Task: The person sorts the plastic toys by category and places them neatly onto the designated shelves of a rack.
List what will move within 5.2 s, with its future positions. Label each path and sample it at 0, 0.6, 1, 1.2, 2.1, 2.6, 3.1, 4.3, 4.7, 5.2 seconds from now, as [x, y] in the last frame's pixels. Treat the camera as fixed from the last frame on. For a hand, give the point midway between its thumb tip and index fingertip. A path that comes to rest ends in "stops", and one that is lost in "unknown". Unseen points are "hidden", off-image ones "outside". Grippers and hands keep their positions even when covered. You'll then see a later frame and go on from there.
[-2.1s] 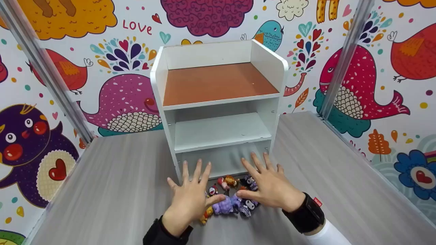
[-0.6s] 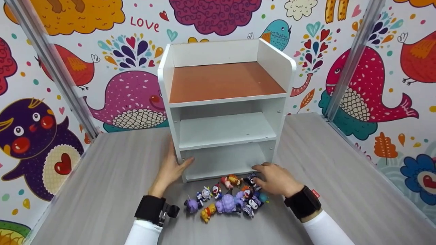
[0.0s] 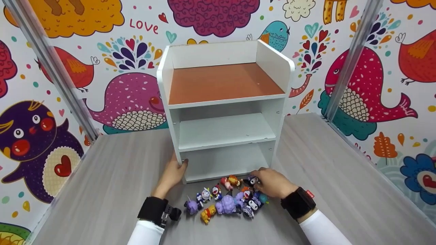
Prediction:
Kuromi figurine with striped bow: [253, 181] [253, 183] [253, 184] [255, 180] [259, 163] [264, 149] [273, 101] [265, 80] stops
right hand: [252, 184] [254, 186] [251, 188] [252, 186] [254, 167] [260, 151] [269, 105] [263, 82] stops

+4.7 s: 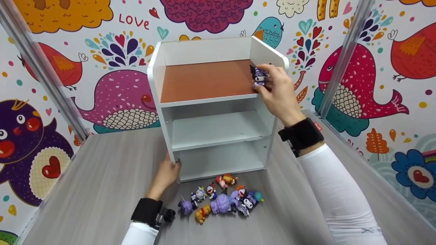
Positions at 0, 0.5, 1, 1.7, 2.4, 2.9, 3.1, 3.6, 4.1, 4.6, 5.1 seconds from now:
right hand: [257, 80] [257, 80] [257, 80] [257, 79] [269, 96] [254, 138] [244, 154] [236, 192] [242, 205] [246, 206] [247, 206]

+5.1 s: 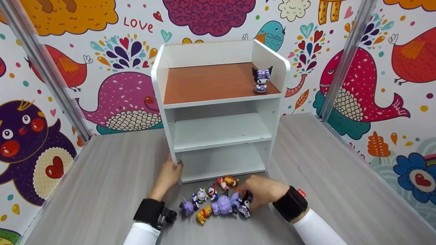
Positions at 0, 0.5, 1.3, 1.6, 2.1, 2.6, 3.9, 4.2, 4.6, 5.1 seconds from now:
Kuromi figurine with striped bow: [245, 204] [246, 204] [245, 202] [244, 202] [244, 197] [245, 191] [243, 187] [241, 185] [242, 178] [249, 131]
right hand: [248, 208] [247, 206] [246, 205] [249, 205] [245, 198] [245, 196] [238, 192] [236, 190] [237, 182] [244, 135]

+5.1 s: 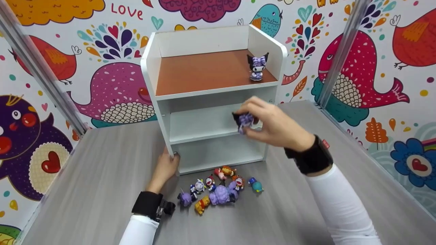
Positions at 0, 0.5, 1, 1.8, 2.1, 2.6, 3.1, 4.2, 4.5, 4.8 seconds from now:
Kuromi figurine with striped bow: [245, 121] [238, 77] [231, 70] stops
right hand: [240, 126] [236, 78] [229, 68] [229, 69] [229, 69] [229, 69] [232, 69] [244, 126] [241, 141] [238, 148]

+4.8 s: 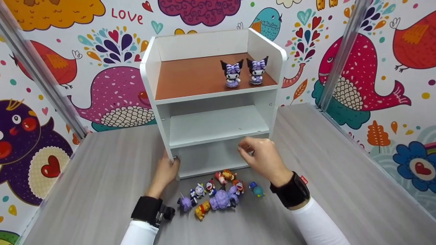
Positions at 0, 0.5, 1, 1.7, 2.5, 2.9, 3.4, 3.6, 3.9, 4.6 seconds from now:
purple bunny-costume Kuromi figurine: [222, 199] [222, 199] [222, 199] [218, 201] [215, 182] [215, 175] [217, 170] stops
right hand: [238, 152] [223, 184] [223, 203] [221, 205] [214, 186] [213, 178] [215, 178] [216, 176] stops

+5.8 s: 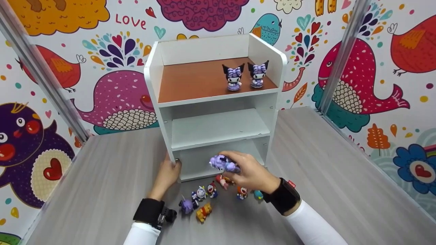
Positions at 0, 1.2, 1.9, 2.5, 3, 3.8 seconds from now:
purple bunny-costume Kuromi figurine: [223, 165] [224, 124] [206, 77] [205, 79] stops
right hand: [220, 168] [227, 131] [209, 74] [205, 75] stops

